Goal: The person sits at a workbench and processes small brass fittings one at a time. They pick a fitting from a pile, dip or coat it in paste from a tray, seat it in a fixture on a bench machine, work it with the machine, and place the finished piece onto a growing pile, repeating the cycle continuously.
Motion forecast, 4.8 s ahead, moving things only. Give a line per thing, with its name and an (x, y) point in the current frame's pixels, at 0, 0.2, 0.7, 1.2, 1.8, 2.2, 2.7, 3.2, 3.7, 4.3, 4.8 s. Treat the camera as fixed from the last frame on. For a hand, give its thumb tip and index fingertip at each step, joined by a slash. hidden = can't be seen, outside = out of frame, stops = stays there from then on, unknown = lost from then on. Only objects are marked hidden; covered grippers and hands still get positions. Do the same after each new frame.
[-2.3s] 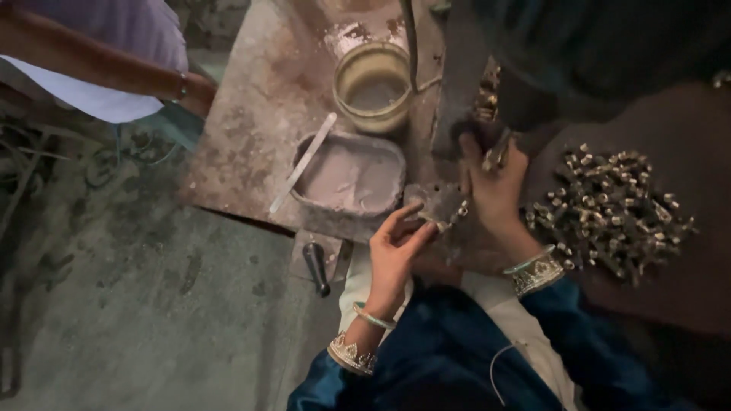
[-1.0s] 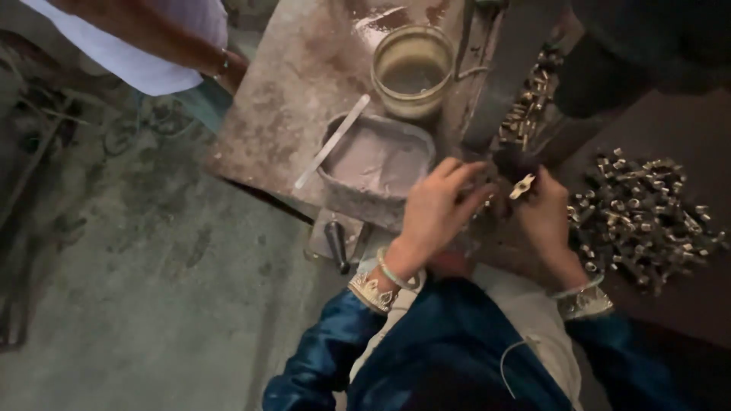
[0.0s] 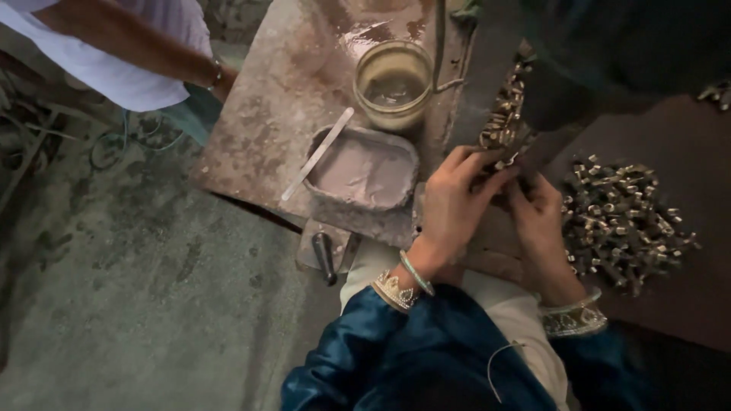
dark holder tool with brass tip: (508, 162) (508, 154) (506, 149) (510, 147) (509, 149) (515, 142) (525, 160) (523, 162) (518, 160) (511, 165) (511, 156)
small brass fitting: hidden hidden hidden (534, 240) (477, 214) (462, 205) stops
small brass pin: hidden hidden hidden hidden hidden hidden hidden (391, 184) (414, 204) (430, 199) (445, 195)
left hand: (508, 172)/(500, 153) (481, 162)/(476, 141) (547, 178)/(563, 168) (516, 226)/(523, 218) (467, 249)/(492, 223) (516, 215)/(525, 207) (503, 260)/(511, 241) (387, 199)/(388, 197) (404, 211)/(406, 204) (454, 231)/(447, 221) (444, 207)/(442, 187)
right hand: (507, 179)/(502, 163) (513, 169)/(509, 163) (503, 165)/(493, 161) (513, 163)/(499, 153) (513, 171)/(502, 157) (522, 159)/(510, 158) (526, 179)/(521, 172) (519, 184)/(530, 172) (517, 173)/(520, 167) (515, 177)/(516, 167) (505, 175)/(506, 160)

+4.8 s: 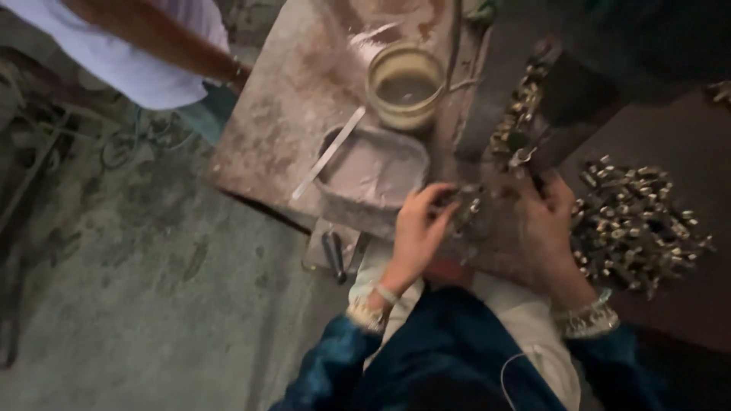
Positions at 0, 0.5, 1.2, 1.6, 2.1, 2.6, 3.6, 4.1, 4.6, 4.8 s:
dark holder tool with brass tip: (522, 158) (522, 151) (502, 174) (492, 199) (504, 176) (514, 148) (520, 144) (523, 153) (517, 153) (525, 161)
small brass fitting: hidden hidden hidden hidden hidden hidden (526, 233) (483, 194) (472, 213) (472, 213)
left hand: (454, 207)/(452, 187) (450, 216)/(445, 192) (451, 198)/(463, 169) (422, 124)/(415, 97) (500, 192)/(498, 170) (512, 248)/(521, 237) (521, 248)/(523, 234) (467, 224)/(474, 201) (532, 228)/(531, 215) (510, 265)/(516, 239)
right hand: (516, 176)/(516, 161) (520, 167)/(516, 167) (504, 206)/(507, 191) (502, 240)/(497, 207) (499, 193)/(496, 172) (505, 163)/(499, 158) (527, 164)/(513, 157) (530, 168)/(518, 159) (523, 168)/(511, 162) (526, 175)/(518, 171)

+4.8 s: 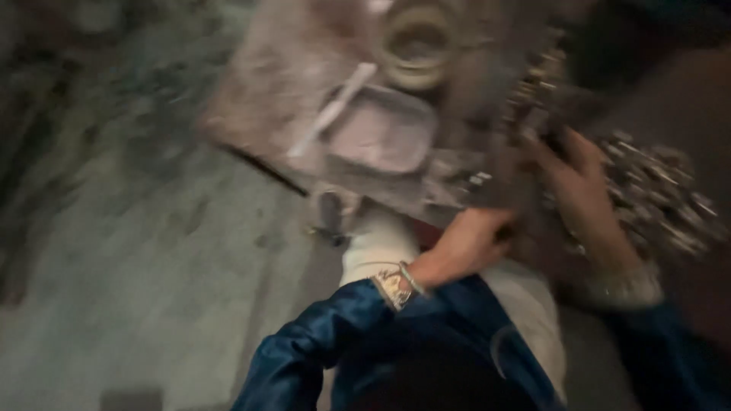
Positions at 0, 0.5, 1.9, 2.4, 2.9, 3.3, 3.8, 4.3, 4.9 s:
dark holder tool with brass tip: (535, 126) (551, 137) (527, 132) (531, 123) (521, 132) (501, 172) (473, 174) (524, 132) (508, 124)
small brass pin: hidden (404, 147) hidden (444, 177) hidden hidden hidden hidden hidden
left hand: (509, 236)/(518, 210) (403, 168)/(404, 161) (442, 193)/(445, 164) (447, 188)/(446, 170) (476, 142)/(467, 97) (439, 171)/(458, 139) (415, 114)/(406, 89) (510, 155)/(511, 130) (548, 189)/(534, 179)
right hand: (534, 140)/(526, 136) (546, 163)/(551, 159) (522, 144)/(520, 143) (524, 144)/(524, 138) (519, 149)/(516, 141) (512, 180)/(512, 172) (490, 204)/(477, 182) (519, 152)/(524, 132) (522, 137)/(514, 132)

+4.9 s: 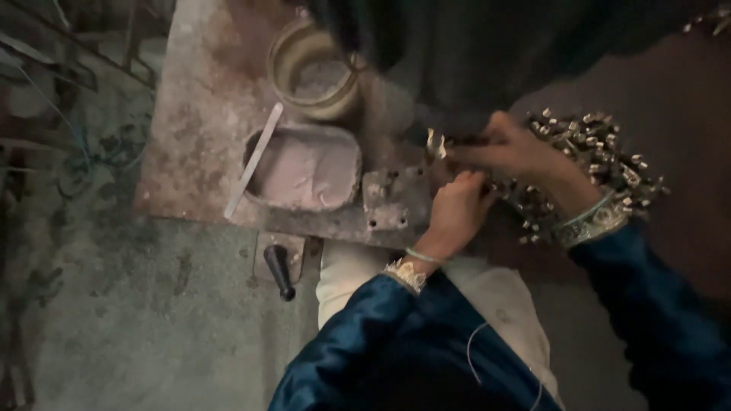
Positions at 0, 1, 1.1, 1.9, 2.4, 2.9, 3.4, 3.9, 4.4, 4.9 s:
dark holder tool with brass tip: (439, 145) (450, 126) (457, 121) (452, 135) (461, 150) (460, 150) (475, 149) (467, 144) (458, 147) (457, 138)
small brass fitting: hidden (454, 207) (438, 206) (410, 208) stops
small brass pin: hidden hidden hidden hidden hidden hidden (360, 212) (402, 229) (400, 222) (399, 214)
left hand: (496, 196)/(481, 188) (437, 227)/(438, 202) (422, 240)/(438, 215) (469, 212)/(473, 199) (395, 273)/(394, 257) (344, 193)/(342, 192) (350, 222)/(355, 215) (402, 242)/(397, 230) (413, 225)/(414, 199) (400, 194)/(389, 176)
right hand: (454, 156)/(448, 150) (464, 145)/(455, 140) (466, 145)/(457, 137) (463, 156)/(459, 147) (464, 170)/(463, 161) (459, 165)/(459, 153) (477, 165)/(477, 153) (466, 161)/(473, 159) (457, 160)/(460, 152) (463, 163)/(471, 169)

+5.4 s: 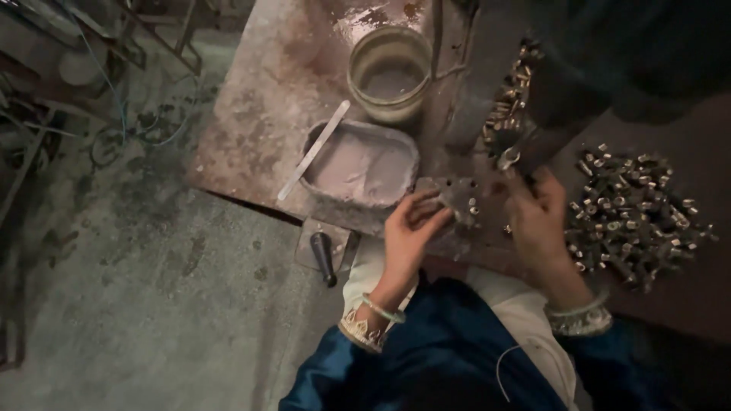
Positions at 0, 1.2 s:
dark holder tool with brass tip: (509, 159) (486, 209)
small brass pin: (447, 208) (385, 108)
left hand: (447, 215)/(438, 194) (408, 156)/(399, 128)
right hand: (509, 175)/(508, 166) (498, 249)/(489, 213)

